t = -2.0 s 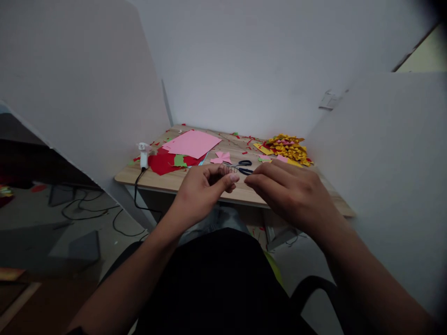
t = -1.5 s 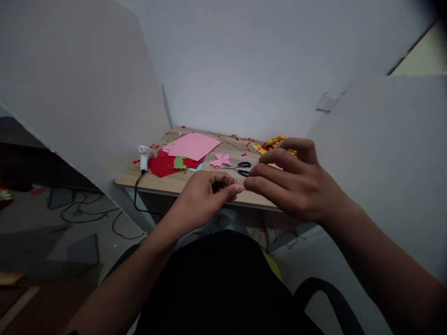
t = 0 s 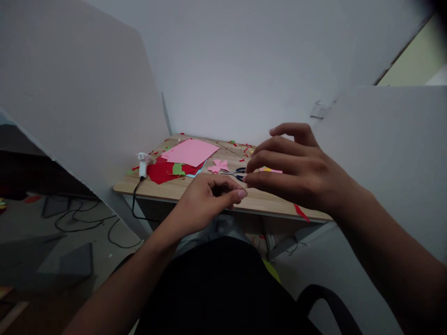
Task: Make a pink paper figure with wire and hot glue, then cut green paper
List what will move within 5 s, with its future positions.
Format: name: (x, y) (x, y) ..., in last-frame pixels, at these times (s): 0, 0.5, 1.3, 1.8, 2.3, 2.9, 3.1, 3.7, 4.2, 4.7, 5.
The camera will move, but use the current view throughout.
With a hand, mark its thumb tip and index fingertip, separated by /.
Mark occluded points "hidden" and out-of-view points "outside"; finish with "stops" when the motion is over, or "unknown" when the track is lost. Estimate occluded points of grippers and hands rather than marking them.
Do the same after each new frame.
thin coiled wire: (242, 185) (241, 186) (241, 177) (240, 181) (238, 183) (242, 182) (240, 182) (235, 183) stops
left hand: (248, 193)/(242, 205) (245, 192)/(242, 203) (242, 179)/(238, 185) (244, 182)/(240, 188) (238, 179)/(238, 180) (247, 183)/(245, 182) (245, 180)/(242, 179) (240, 180)/(237, 186) (238, 176)/(232, 188) (239, 183)/(235, 189) (238, 184)/(232, 192)
right hand: (255, 175)/(254, 184) (255, 182)/(253, 191) (254, 187)/(249, 183) (248, 190)/(243, 184) (244, 196)/(238, 187) (247, 194)/(241, 188) (246, 193)/(243, 189) (241, 196)/(236, 194) (242, 192)/(236, 194) (241, 192)/(232, 192) (248, 186)/(243, 187)

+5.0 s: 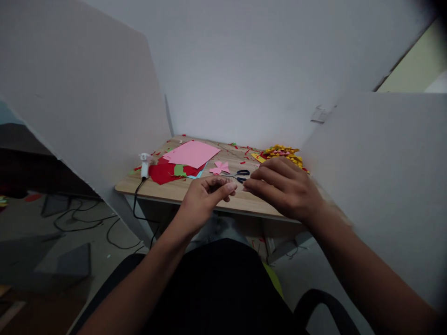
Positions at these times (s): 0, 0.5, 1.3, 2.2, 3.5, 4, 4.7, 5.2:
thin coiled wire: (237, 185) (236, 194) (248, 203) (243, 205) (252, 197) (274, 202) (273, 202) (276, 199)
left hand: (240, 186)/(235, 194) (240, 196)/(233, 207) (252, 213)/(246, 219) (244, 215)/(243, 219) (262, 204)/(252, 204) (269, 197)/(264, 198) (276, 206)/(263, 205) (274, 204)/(265, 204)
right hand: (250, 188)/(245, 189) (246, 192)/(243, 195) (262, 184)/(253, 186) (252, 194)/(250, 200) (253, 193)/(255, 198) (280, 197)/(281, 203) (278, 205)/(276, 209) (282, 202)/(273, 182)

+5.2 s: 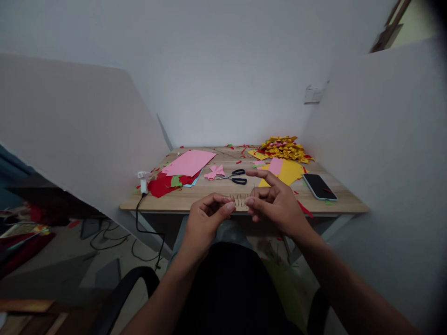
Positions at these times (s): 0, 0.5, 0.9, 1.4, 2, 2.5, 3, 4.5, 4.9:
thin coiled wire: (240, 200) (240, 221) (244, 204) (241, 208) (240, 211) (241, 210) (238, 214) (238, 211) (233, 209)
left hand: (237, 205)/(232, 206) (245, 223)/(242, 230) (244, 206)/(240, 209) (248, 212)/(244, 216) (236, 206)/(235, 217) (238, 210)/(236, 216) (244, 210)/(235, 215) (238, 214)/(235, 212) (233, 203)/(226, 206)
right hand: (242, 202)/(240, 181) (241, 219)/(242, 218) (242, 199)/(250, 206) (239, 202)/(245, 210) (240, 205)/(247, 215) (242, 205)/(248, 215) (239, 208)/(244, 219) (232, 214)/(243, 219) (233, 208)/(242, 211)

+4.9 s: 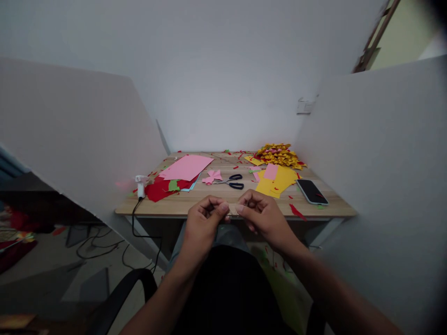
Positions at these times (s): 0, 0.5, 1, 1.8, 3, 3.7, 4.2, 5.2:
thin coiled wire: (233, 210) (236, 214) (237, 219) (242, 211) (242, 207) (242, 210) (237, 212) (238, 214)
left hand: (233, 204)/(226, 208) (235, 213)/(233, 208) (239, 220)/(236, 220) (245, 214)/(238, 212) (244, 213)/(243, 216) (242, 212)/(240, 219) (240, 218)/(236, 224) (241, 221)/(236, 228)
right hand: (233, 209)/(241, 212) (234, 207)/(240, 215) (234, 214)/(240, 222) (239, 205)/(240, 204) (241, 203)/(249, 203) (242, 205)/(253, 206) (246, 208)/(239, 200) (251, 211)/(244, 212)

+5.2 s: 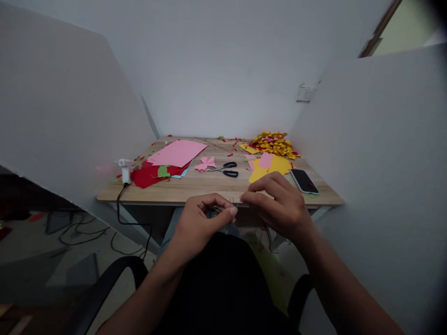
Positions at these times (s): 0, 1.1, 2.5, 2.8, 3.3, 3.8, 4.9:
thin coiled wire: (235, 203) (236, 208) (229, 196) (229, 198) (230, 200) (231, 203) (225, 204)
left hand: (238, 210)/(232, 218) (238, 212)/(233, 220) (231, 194)/(226, 198) (227, 193)/(222, 194) (230, 197)/(226, 202) (232, 200)/(229, 209) (228, 199)/(224, 200)
right hand: (249, 200)/(242, 201) (236, 204)/(241, 211) (232, 191)/(234, 196) (231, 193)/(234, 199) (234, 194)/(236, 207) (231, 197)/(233, 209) (226, 197)/(228, 210)

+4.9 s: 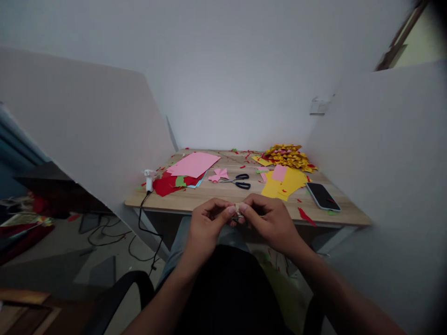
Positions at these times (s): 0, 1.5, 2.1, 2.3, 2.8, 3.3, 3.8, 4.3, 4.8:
thin coiled wire: (237, 213) (238, 210) (233, 204) (231, 213) (242, 202) (236, 210) (236, 215) (235, 212) (238, 212)
left hand: (240, 208)/(236, 209) (241, 207)/(236, 212) (232, 205)/(226, 209) (236, 208)/(227, 213) (240, 206)/(240, 207) (238, 214)/(234, 221) (237, 211)/(230, 218) (236, 209)/(230, 217) (238, 211)/(235, 217)
right hand: (239, 206)/(240, 219) (239, 207)/(241, 216) (236, 204)/(236, 208) (230, 213)/(232, 215) (245, 198)/(249, 206) (235, 209)/(243, 211) (235, 208)/(241, 216) (237, 210)/(241, 219) (241, 204)/(246, 212)

